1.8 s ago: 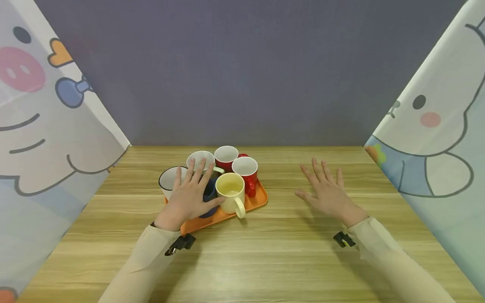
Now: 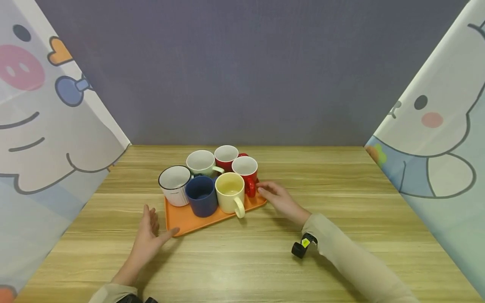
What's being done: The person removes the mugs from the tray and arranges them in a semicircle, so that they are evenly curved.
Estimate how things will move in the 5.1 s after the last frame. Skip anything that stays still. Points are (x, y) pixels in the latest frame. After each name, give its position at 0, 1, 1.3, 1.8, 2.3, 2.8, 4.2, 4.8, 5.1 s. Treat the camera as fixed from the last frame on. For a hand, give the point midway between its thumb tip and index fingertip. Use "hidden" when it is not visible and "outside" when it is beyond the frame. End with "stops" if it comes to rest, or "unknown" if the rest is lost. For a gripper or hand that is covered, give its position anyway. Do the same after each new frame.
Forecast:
tall red mug with white interior: (245, 173) (245, 174) (245, 174) (248, 173) (259, 168) (266, 168) (286, 173) stops
right hand: (257, 190) (248, 188) (250, 188) (257, 184) (268, 180) (277, 179) (297, 186) stops

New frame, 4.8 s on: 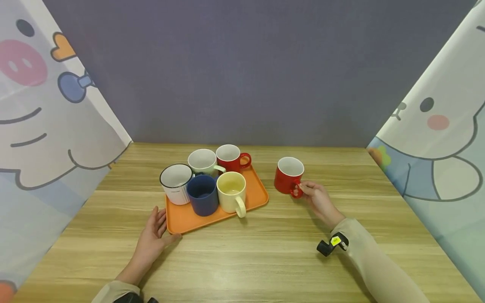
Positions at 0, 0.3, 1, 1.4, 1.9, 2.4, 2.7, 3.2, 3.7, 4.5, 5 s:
right hand: (300, 189) (301, 189) (301, 188) (307, 183) (296, 189) (273, 202) (263, 205) (245, 209) (235, 211) (236, 211) (240, 208)

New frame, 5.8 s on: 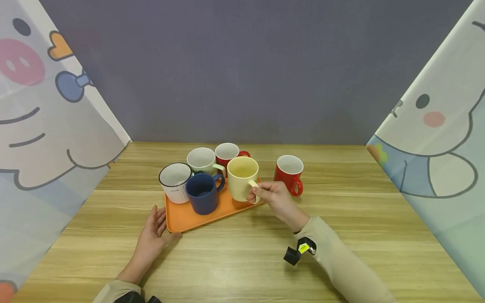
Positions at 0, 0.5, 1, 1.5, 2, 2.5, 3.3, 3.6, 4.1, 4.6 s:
yellow mug: (242, 178) (254, 166) (269, 155) (282, 146) (295, 140) (307, 138) (315, 141) (312, 144) (308, 149) (306, 154)
right hand: (251, 194) (264, 181) (280, 167) (293, 157) (305, 149) (317, 147) (322, 151) (318, 156) (314, 163) (310, 167)

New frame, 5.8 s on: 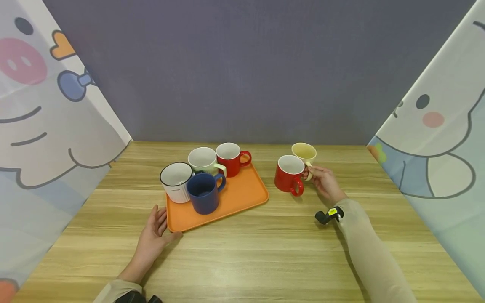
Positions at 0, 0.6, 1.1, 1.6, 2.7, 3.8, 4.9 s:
right hand: (309, 169) (315, 172) (329, 171) (332, 169) (281, 184) (239, 188) (226, 182)

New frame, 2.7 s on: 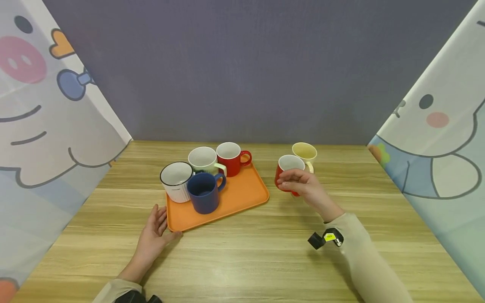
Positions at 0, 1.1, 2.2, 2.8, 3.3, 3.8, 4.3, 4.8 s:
right hand: (282, 184) (239, 188) (226, 182) (224, 189) (223, 194) (219, 197) stops

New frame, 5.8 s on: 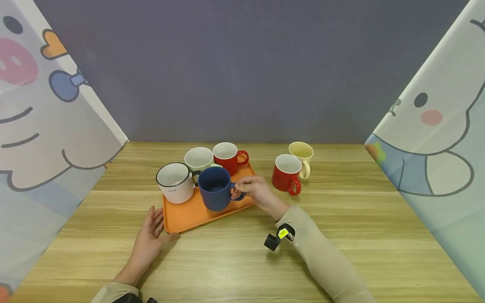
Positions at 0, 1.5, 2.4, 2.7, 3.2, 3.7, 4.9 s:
dark blue mug: (215, 189) (267, 147) (292, 134) (302, 130) (313, 127) (322, 127) (318, 147)
right hand: (232, 192) (288, 151) (312, 137) (320, 133) (329, 130) (337, 132) (327, 153)

